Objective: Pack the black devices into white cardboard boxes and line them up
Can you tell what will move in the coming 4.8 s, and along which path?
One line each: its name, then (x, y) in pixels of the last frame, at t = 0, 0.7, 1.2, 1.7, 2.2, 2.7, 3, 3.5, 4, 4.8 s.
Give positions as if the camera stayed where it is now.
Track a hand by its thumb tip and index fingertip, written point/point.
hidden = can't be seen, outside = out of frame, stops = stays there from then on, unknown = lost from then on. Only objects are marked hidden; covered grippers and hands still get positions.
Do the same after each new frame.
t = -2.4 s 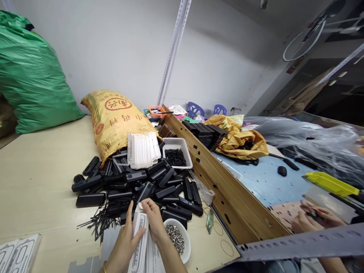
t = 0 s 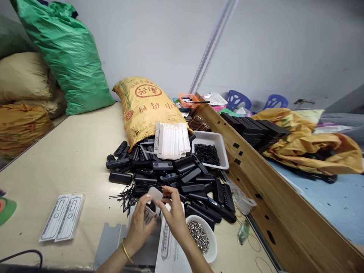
white cardboard box: (151, 206) (148, 208) (83, 222) stops
white cardboard box: (169, 244) (169, 244) (169, 244) (169, 244) (169, 244) (169, 244) (169, 244) (169, 244) (169, 244) (177, 248)
black rectangular device: (121, 178) (121, 178) (121, 178) (122, 185) (148, 202) (147, 205) (149, 201) (133, 218) (141, 185) (148, 212)
left hand: (153, 214)/(152, 196) (150, 210)/(145, 196) (109, 185)/(117, 176) (124, 189)/(124, 178) (145, 196)/(146, 192) (145, 199)/(147, 194) (146, 196)/(145, 186) (147, 216)/(144, 201) (140, 181)/(137, 172) (168, 245)/(171, 223)
right hand: (159, 198)/(159, 191) (152, 213)/(149, 202) (196, 224)/(195, 227) (190, 217)/(189, 215) (167, 212)/(165, 211) (165, 217)/(162, 216) (168, 218)/(167, 215) (175, 219)/(171, 218) (200, 220)/(200, 224) (181, 229)/(176, 212)

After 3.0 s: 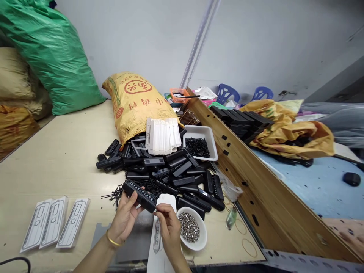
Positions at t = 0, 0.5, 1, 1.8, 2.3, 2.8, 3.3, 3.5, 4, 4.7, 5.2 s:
white cardboard box: (159, 238) (159, 238) (159, 238) (166, 239) (160, 242) (156, 240) (160, 244) (153, 247) (143, 241) (109, 195) (130, 210)
black rectangular device: (140, 196) (122, 214) (132, 181) (140, 206) (140, 206) (140, 206) (140, 206) (140, 206) (140, 206) (142, 202) hidden
left hand: (136, 191)/(136, 182) (136, 210)/(133, 196) (130, 177)/(128, 169) (161, 236)/(164, 215) (160, 222)/(172, 224) (162, 225)/(157, 195) (162, 214)/(155, 193) (161, 217)/(148, 194) (153, 216)/(139, 189) (122, 207)/(113, 189) (135, 212)/(133, 191)
right hand: (159, 211)/(158, 208) (165, 211)/(162, 210) (190, 210)/(190, 214) (173, 220)/(168, 204) (170, 204)/(176, 205) (167, 208)/(171, 216) (166, 205)/(166, 202) (164, 201)/(164, 203) (158, 201)/(155, 200) (133, 213)/(128, 211) (142, 194)/(139, 185)

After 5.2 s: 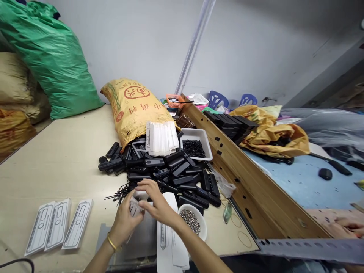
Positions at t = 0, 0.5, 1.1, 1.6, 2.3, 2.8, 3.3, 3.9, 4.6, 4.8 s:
white cardboard box: (135, 208) (142, 197) (149, 201) (144, 202) (85, 222) stops
black rectangular device: hidden hidden hidden hidden hidden hidden hidden (138, 179) (142, 197) (140, 196)
left hand: (141, 209)/(137, 189) (147, 203)/(139, 184) (151, 207)/(147, 192) (150, 201)/(140, 187) (100, 191)/(97, 180) unknown
right hand: (147, 191)/(144, 183) (160, 180)/(159, 185) (153, 192)/(154, 187) (147, 197)/(143, 192) (158, 196)/(155, 190) (186, 200)/(184, 196) (190, 214)/(189, 214) (183, 205)/(184, 207) (159, 204)/(155, 204) (159, 206)/(155, 203)

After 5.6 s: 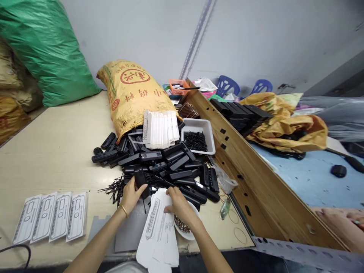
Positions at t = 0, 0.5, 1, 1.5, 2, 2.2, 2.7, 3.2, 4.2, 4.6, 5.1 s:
white cardboard box: (156, 226) (148, 225) (142, 223) (132, 231) (124, 228) (122, 232) (124, 233) (119, 203) (113, 202) (111, 196) (129, 195)
black rectangular device: (141, 183) (138, 196) (138, 196) (138, 196) (138, 196) (138, 196) (138, 196) (138, 196) (118, 187) hidden hidden
thin black stick: (144, 204) (144, 204) (144, 204) (144, 204) (144, 204) (144, 204) (144, 204) (144, 204) (144, 204) (143, 196) (142, 183)
left hand: (145, 185)/(140, 178) (152, 200)/(163, 204) (149, 214)/(143, 186) (138, 200)/(127, 181) (134, 203)/(119, 179) (130, 203)/(120, 181) (135, 202)/(126, 182) (121, 190)/(117, 171) (121, 201)/(119, 181) (119, 200)/(110, 183) (136, 201)/(126, 179)
right hand: (169, 209)/(166, 198) (167, 189)/(171, 192) (155, 196)/(157, 196) (143, 186)/(144, 185) (141, 184)/(141, 182) (138, 187)/(137, 186) (138, 188)/(135, 190) (139, 176)/(137, 175) (122, 182)/(125, 170) (130, 216)/(126, 222) (143, 187)/(142, 177)

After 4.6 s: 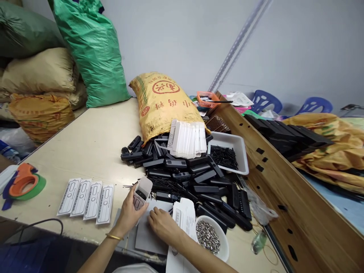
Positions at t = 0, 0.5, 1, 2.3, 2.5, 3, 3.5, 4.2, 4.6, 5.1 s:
white cardboard box: (142, 194) (159, 197) (160, 197) (113, 208) (109, 207) hidden hidden (106, 205) stops
black rectangular device: hidden hidden hidden hidden hidden (161, 190) (163, 190) (165, 185) (167, 199) (167, 200)
thin black stick: (161, 209) (171, 190) hidden hidden hidden hidden hidden hidden hidden hidden
left hand: (145, 200)/(138, 182) (161, 205)/(154, 182) (162, 210)/(163, 198) (120, 196)/(113, 181) (114, 199)/(106, 184) (152, 191)/(158, 185) (155, 190)/(161, 184) (161, 189)/(158, 181) (156, 185)/(159, 184) (157, 190)/(161, 189)
right hand: (153, 219)/(148, 224) (173, 192)/(173, 183) (167, 197)/(166, 196) (178, 205)/(175, 203) (194, 211)/(191, 211) (217, 243)/(211, 240) (214, 234)/(211, 237) (198, 201)/(196, 200) (188, 207)/(186, 209) (184, 210)/(181, 212)

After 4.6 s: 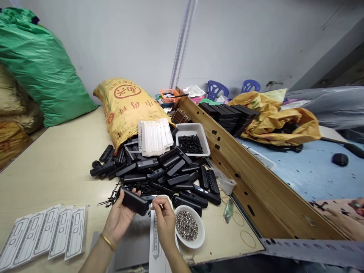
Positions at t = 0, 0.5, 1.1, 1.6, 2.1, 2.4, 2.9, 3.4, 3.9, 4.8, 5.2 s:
white cardboard box: (159, 239) (159, 239) (159, 239) (155, 235) (145, 232) (151, 238) (136, 232) (136, 224) (130, 232) (130, 217) (126, 239)
black rectangular device: (134, 201) (135, 202) (121, 200) (125, 203) (117, 203) (117, 203) (117, 203) (117, 203) hidden hidden hidden
left hand: (124, 190)/(128, 188) (127, 195)/(132, 192) (121, 198)/(124, 194) (128, 192)/(127, 189) (148, 210)/(156, 209) (142, 221)/(161, 219) (140, 214)/(150, 206) (138, 203)/(130, 181) (131, 197)/(124, 187) (126, 233)/(126, 196) (126, 233)/(116, 218)
right hand: (156, 201)/(154, 205) (154, 206)/(151, 209) (164, 217)/(160, 209) (168, 211)/(168, 211) (156, 196)/(161, 196) (148, 201)/(152, 201) (142, 204)/(148, 203) (145, 199)/(144, 188) (135, 193)/(137, 185) (127, 182)/(127, 190) (121, 203)/(124, 209)

